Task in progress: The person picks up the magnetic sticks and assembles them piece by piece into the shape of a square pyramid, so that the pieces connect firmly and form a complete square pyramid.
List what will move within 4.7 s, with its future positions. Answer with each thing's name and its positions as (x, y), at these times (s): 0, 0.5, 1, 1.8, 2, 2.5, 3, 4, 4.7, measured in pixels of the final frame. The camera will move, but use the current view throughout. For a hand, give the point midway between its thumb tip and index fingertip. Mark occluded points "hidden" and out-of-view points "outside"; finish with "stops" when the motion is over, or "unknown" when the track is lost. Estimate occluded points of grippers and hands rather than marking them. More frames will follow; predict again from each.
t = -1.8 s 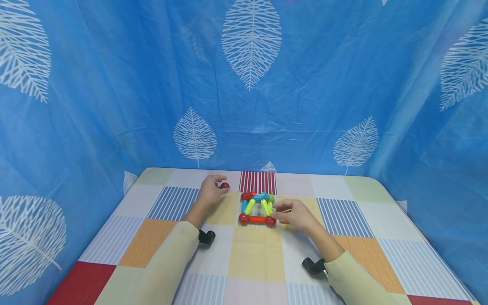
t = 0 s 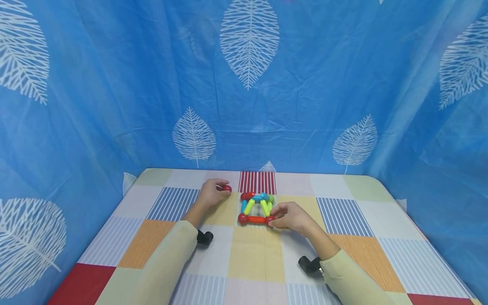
red magnetic ball: (227, 189) (237, 187) (245, 190) (254, 194) (255, 195) stops
left hand: (231, 189) (241, 188) (248, 190) (257, 195) (259, 195) (261, 196) (265, 197) (252, 203) (246, 213)
right hand: (272, 222) (272, 222) (272, 222) (272, 222) (270, 220) (269, 214) stops

